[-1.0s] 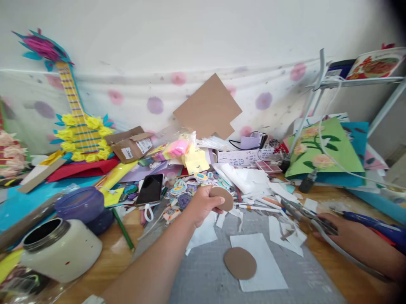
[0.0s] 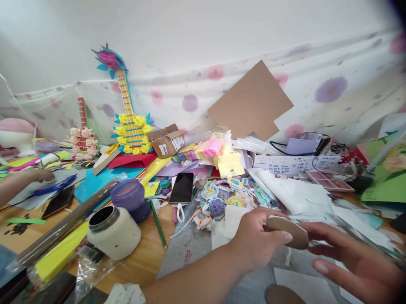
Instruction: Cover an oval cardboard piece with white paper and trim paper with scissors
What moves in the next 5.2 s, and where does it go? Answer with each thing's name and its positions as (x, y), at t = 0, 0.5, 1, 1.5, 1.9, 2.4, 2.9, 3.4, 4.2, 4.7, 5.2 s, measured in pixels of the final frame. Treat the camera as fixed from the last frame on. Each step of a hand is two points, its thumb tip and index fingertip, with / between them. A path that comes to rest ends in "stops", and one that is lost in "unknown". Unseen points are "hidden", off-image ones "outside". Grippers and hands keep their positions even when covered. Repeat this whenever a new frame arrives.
oval cardboard piece with white backing: (287, 231) (289, 225) (361, 249) (388, 264) (344, 300) (323, 303) (331, 300) (325, 278) (326, 272) (322, 275) (323, 283)
oval brown cardboard piece: (285, 296) (285, 296) outside (283, 252) (283, 252) hidden hidden hidden hidden hidden hidden
white paper sheet: (308, 288) (308, 288) (308, 288) (303, 246) (301, 252) (323, 300) (324, 295) (318, 269) (327, 270) (318, 267) (319, 274)
left hand: (293, 239)/(292, 222) (292, 237)/(284, 224) (284, 276)/(284, 273) (275, 231)/(275, 235) (281, 242)/(273, 237) (313, 278)/(296, 265) (332, 287)/(311, 263) (333, 278)/(328, 258) (325, 265)/(321, 237) (321, 272)/(318, 254) (329, 288)/(326, 268)

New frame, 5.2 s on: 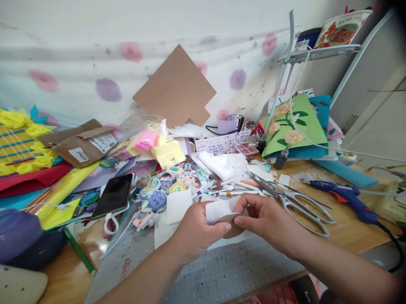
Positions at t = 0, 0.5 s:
left hand: (231, 227)/(233, 214) (234, 240)/(240, 207)

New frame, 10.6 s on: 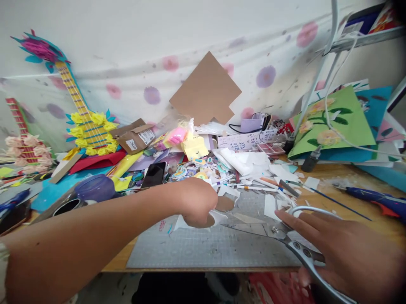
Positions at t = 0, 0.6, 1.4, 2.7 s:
oval cardboard piece with white backing: (200, 220) (201, 225) stops
white paper sheet: (206, 223) (206, 230) (202, 233) (204, 236)
left hand: (203, 218)/(199, 217) (203, 221)/(219, 213) (199, 226)/(214, 221) (200, 225)/(208, 226)

